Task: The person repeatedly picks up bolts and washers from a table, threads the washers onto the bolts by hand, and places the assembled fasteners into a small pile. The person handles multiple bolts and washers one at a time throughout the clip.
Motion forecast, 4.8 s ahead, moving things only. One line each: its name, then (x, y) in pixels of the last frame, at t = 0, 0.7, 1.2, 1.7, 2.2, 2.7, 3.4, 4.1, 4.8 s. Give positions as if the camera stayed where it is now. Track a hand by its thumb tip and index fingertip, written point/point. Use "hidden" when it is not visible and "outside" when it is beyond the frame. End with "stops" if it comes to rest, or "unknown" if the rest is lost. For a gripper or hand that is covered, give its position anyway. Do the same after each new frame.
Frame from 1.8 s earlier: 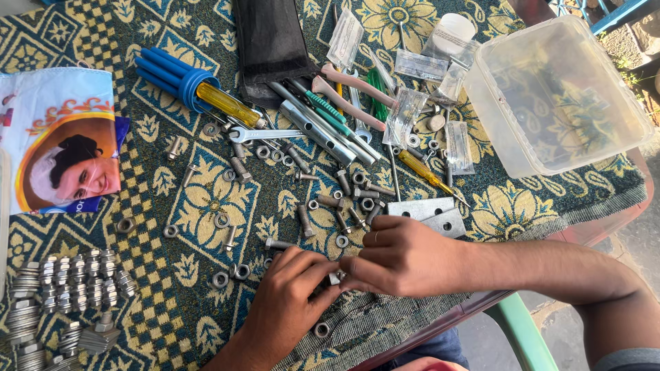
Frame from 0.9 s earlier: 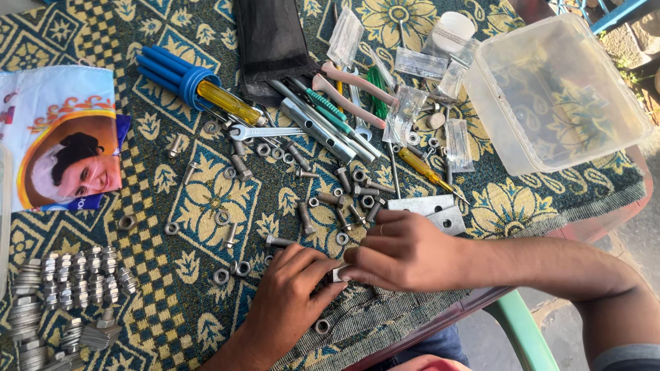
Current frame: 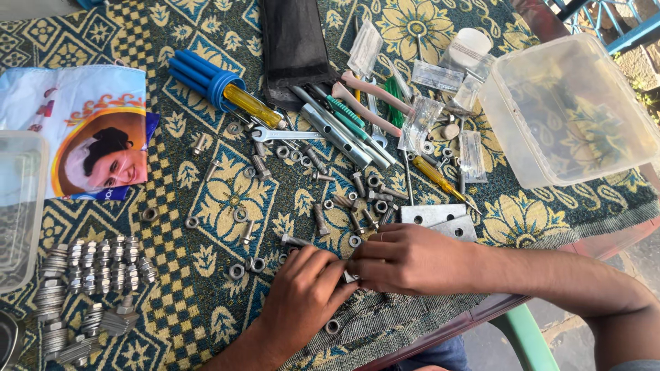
hex bolt with stacked washers: (350, 276) (348, 272) (345, 269) (198, 265) (159, 294) (157, 294) stops
large hex bolt: (295, 241) (295, 241) (295, 241) (295, 241) (295, 241) (295, 241) (293, 248) (346, 279) (346, 279)
small steel bolt: (323, 177) (323, 177) (323, 177) (323, 177) (323, 177) (323, 177) (323, 177) (309, 170) (337, 252)
left hand: (356, 287)/(343, 268) (354, 287)/(343, 266) (349, 280)/(344, 258) (197, 268)/(177, 266) (157, 297)/(135, 302) (257, 253)/(247, 229) (289, 255)/(289, 242) (281, 261)/(284, 239) (256, 263)/(261, 240)
right hand: (369, 291)/(361, 268) (367, 282)/(366, 265) (351, 282)/(365, 267) (351, 265)/(362, 250) (349, 264)/(355, 252) (366, 222)/(363, 207) (379, 197)/(366, 177) (329, 190)/(308, 175) (348, 265)/(334, 249)

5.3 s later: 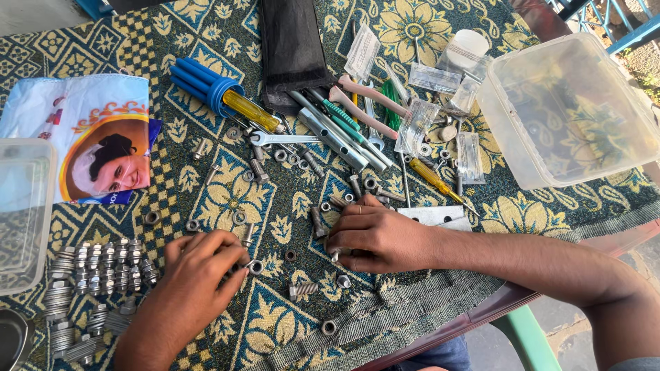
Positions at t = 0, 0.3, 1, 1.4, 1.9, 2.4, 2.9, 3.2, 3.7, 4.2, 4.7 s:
small steel bolt: (335, 256) (328, 260) (327, 261) (334, 263) (327, 260) (321, 260) (325, 257) (325, 257) (322, 258) (320, 253) (320, 253)
thick steel ring washer: (256, 267) (297, 263) (320, 261) (255, 263) stops
flat steel washer: (233, 134) (233, 134) (233, 134) (233, 134) (233, 134) (233, 134) (263, 178) (284, 207) (322, 262) (320, 254) (319, 253)
left hand: (246, 272)/(245, 257) (296, 276)/(292, 268) (322, 273)/(321, 252) (332, 276)/(329, 259) (320, 268)/(322, 249) (323, 268)/(325, 254) (326, 265)/(325, 250) (325, 265)/(326, 250) (323, 261)/(316, 235) (329, 267)/(314, 231) (326, 260)/(311, 226)
right hand: (344, 267)/(333, 251) (339, 269)/(334, 255) (342, 271)/(338, 259) (343, 271)/(340, 259) (342, 270)/(339, 259) (339, 252)/(331, 239) (239, 135)/(219, 134) (230, 155)/(226, 154) (331, 260)/(315, 258) (333, 254)/(318, 250) (295, 196)/(283, 185)

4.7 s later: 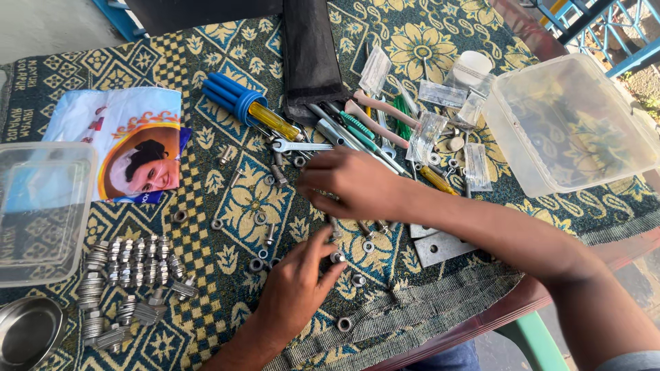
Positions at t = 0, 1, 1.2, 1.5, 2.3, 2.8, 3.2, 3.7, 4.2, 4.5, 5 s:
shiny steel washer: hidden hidden hidden hidden (321, 216) (342, 260) (341, 257) (341, 258) (338, 261) stops
silver tubular box spanner: (332, 134) (332, 134) (332, 134) (332, 134) (332, 134) (332, 134) (332, 134) (332, 134) (356, 143) (339, 158) (334, 163)
left hand: (344, 265)/(330, 231) (343, 267)/(337, 244) (342, 267)/(337, 245) (342, 267)/(338, 249) (341, 270)/(338, 253) (338, 269)/(330, 229) (341, 273)/(332, 237) (344, 269)/(339, 251) (338, 270)/(335, 256) stops
right hand: (316, 202)/(305, 192) (287, 184)/(295, 166) (296, 177)/(296, 170) (302, 180)/(292, 172) (336, 229)/(317, 212) (353, 273)/(336, 255) (353, 271)/(338, 248) (352, 267)/(347, 249) (369, 189)/(372, 160) (362, 238)/(354, 216) (425, 138)/(414, 118)

